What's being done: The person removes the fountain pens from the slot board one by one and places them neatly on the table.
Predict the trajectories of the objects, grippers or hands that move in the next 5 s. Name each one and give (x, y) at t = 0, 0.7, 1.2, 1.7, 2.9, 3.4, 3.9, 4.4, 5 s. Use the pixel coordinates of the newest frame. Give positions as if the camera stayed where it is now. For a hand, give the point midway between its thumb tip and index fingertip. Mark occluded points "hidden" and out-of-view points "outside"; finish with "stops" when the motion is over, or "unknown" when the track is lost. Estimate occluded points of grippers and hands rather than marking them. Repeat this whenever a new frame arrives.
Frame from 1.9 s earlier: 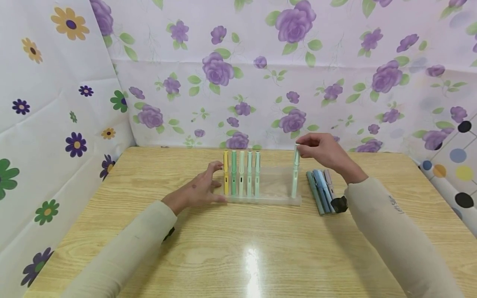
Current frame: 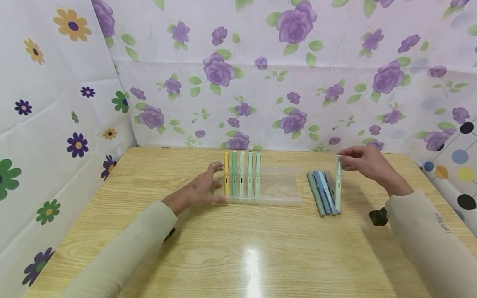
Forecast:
right hand: (333, 155) (335, 162) (334, 167) (333, 172) (313, 157) (299, 153) (287, 151) (269, 153) (255, 154)

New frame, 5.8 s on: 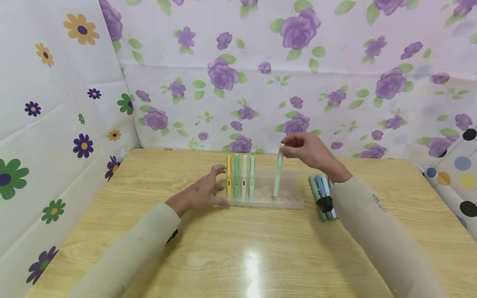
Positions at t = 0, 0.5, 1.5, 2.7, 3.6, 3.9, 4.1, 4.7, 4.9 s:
mint green fountain pen: (278, 172) (317, 170) (353, 187) (345, 198) (349, 195) stops
right hand: (277, 147) (314, 144) (347, 160) (338, 176) (339, 167) (333, 161) (327, 159) (306, 152) (297, 153)

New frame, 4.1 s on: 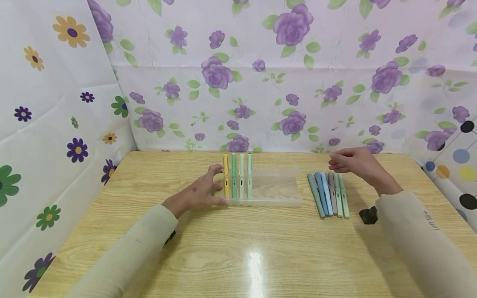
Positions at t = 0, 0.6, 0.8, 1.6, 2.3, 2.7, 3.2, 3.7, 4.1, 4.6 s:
mint green fountain pen: (250, 176) (250, 176) (250, 176) (250, 176) (250, 176) (250, 176) (255, 174) (278, 175) (301, 178) (329, 183)
right hand: (325, 156) (303, 150) (294, 151) (265, 153) (248, 155) (246, 155) (254, 148) (275, 149) (298, 150) (323, 154)

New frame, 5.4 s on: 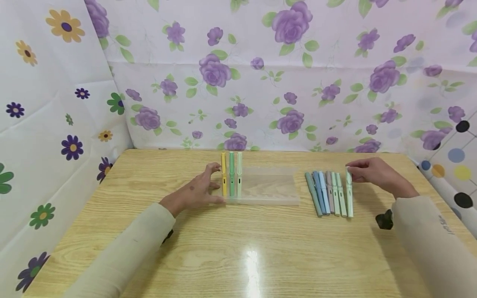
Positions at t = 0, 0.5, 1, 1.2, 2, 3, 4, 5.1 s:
right hand: (341, 166) (338, 171) (338, 173) (338, 174) (325, 161) (289, 156) (254, 152) (237, 154)

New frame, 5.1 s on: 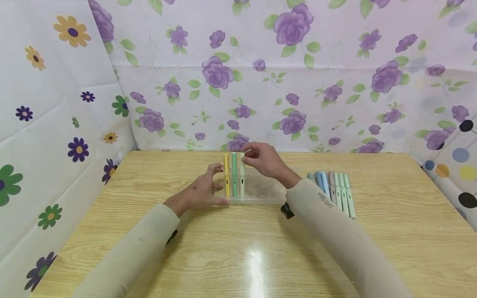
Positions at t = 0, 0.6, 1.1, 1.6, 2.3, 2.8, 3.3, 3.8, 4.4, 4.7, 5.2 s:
pale cream-green fountain pen: (242, 176) (252, 171) (272, 173) (292, 173) (318, 177) (338, 177) (355, 181) (361, 191) (356, 196) (360, 197) (354, 199)
right hand: (239, 155) (250, 148) (269, 148) (290, 149) (317, 153) (339, 153) (354, 157) (357, 166) (352, 173) (356, 176) (349, 178)

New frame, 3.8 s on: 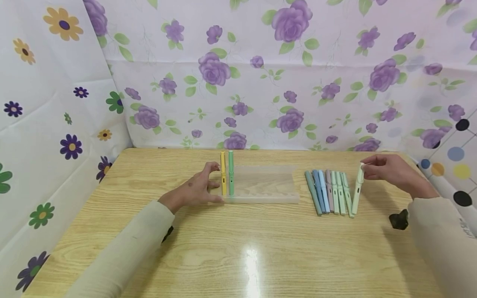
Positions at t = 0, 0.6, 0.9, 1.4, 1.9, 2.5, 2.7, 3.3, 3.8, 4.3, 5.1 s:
pale cream-green fountain pen: (358, 190) (353, 194) (357, 195) (351, 197) (354, 198) (351, 195) stops
right hand: (354, 164) (348, 172) (352, 174) (346, 176) (348, 177) (348, 178) (349, 172) (319, 154) (291, 147) (264, 149) (236, 152)

